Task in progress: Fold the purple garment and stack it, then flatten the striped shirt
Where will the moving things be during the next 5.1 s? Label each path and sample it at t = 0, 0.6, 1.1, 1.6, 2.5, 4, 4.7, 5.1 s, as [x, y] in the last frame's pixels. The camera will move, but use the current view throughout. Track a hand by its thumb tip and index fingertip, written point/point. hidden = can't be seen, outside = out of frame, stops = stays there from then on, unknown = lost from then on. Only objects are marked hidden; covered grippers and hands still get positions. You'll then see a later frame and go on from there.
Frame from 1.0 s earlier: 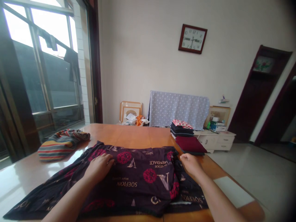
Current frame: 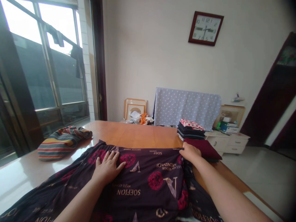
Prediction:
left hand: [125, 162]/[120, 153] [125, 162]/[120, 153] [125, 163]/[120, 154] [106, 143]/[108, 141] [91, 135]/[89, 137] [91, 144]/[88, 146] unknown
right hand: [182, 151]/[183, 149] [176, 160]/[176, 154] [155, 155]/[156, 150] [152, 163]/[153, 156] stops

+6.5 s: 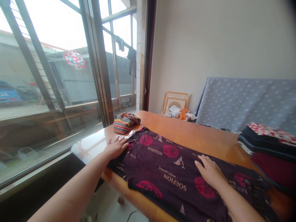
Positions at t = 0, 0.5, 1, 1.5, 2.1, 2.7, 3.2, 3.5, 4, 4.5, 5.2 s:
purple garment with pink floral and text print: [176, 175] [176, 174] [173, 171] [176, 173] [176, 171] [175, 172] [173, 169] [168, 166] [166, 164] [168, 166] [175, 172]
left hand: [129, 144]/[129, 140] [130, 147]/[131, 143] [130, 147]/[129, 142] [132, 144]/[135, 142] [131, 144]/[134, 143] [131, 145]/[134, 143] [131, 144]/[134, 143] [130, 144]/[133, 143] stops
right hand: [198, 163]/[198, 156] [198, 162]/[199, 156] [206, 159]/[204, 155] [168, 142]/[166, 140] [181, 141]/[183, 145] [163, 142]/[163, 141] [155, 138]/[156, 137] [149, 137]/[149, 135] [146, 132]/[147, 132] [144, 132]/[145, 130] [176, 162]/[173, 160]

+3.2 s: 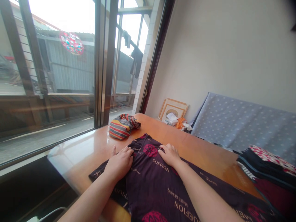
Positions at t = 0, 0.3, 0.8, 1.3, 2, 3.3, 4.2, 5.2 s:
purple garment with pink floral and text print: [183, 194] [177, 190] [175, 186] [178, 190] [189, 203] [198, 204] [208, 206] [197, 193]
left hand: [133, 156]/[136, 154] [132, 156]/[135, 154] [132, 156]/[135, 153] [132, 157]/[135, 154] [135, 157]/[133, 152] outside outside [258, 199]/[253, 197]
right hand: [160, 151]/[160, 148] [153, 148]/[152, 146] [148, 141]/[149, 140] [147, 141]/[148, 138] [193, 190]/[187, 185] outside outside unknown

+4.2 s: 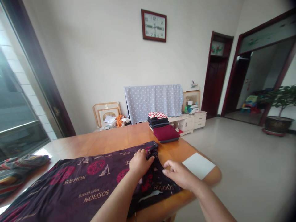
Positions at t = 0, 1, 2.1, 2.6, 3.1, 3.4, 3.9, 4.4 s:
left hand: [152, 158]/[147, 157] [135, 150]/[136, 150] [139, 150]/[138, 150] [147, 155]/[147, 155] [144, 154]/[146, 156] [143, 158]/[147, 156] [142, 152]/[145, 153] [134, 154]/[136, 151]

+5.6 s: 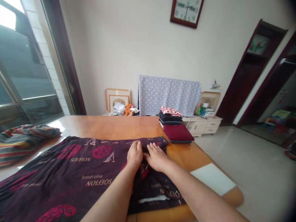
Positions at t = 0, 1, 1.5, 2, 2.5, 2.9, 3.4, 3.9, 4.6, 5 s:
purple garment with pink floral and text print: [99, 173] [86, 182] [90, 181] [87, 182] [90, 179] [91, 179] [91, 178] [93, 177] [93, 185] [96, 185]
left hand: [140, 142]/[141, 142] [123, 162]/[123, 161] [121, 182]/[120, 172] [130, 167]/[129, 172] [130, 166]/[127, 172] [132, 168]/[130, 174] [141, 189]/[141, 181] [143, 197]/[142, 180] [108, 193]/[113, 187] [61, 203]/[60, 186]
right hand: [145, 152]/[148, 144] [146, 159]/[149, 149] [155, 154]/[154, 148] [160, 163]/[159, 164] [144, 168]/[145, 165] [149, 168]/[151, 159] [156, 165]/[154, 157] [149, 176]/[154, 162] [146, 186]/[148, 168] [147, 185]/[149, 168]

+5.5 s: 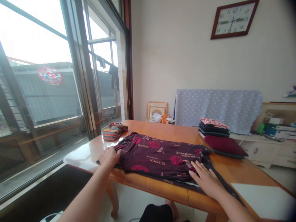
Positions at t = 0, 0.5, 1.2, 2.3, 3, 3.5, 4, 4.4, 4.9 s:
left hand: [122, 149]/[114, 150] [116, 152]/[113, 151] [132, 139]/[131, 140] [134, 132]/[132, 133] [135, 131]/[134, 131] unknown
right hand: [192, 173]/[192, 163] [191, 172]/[192, 163] [194, 151]/[192, 150] [175, 140]/[176, 142] stops

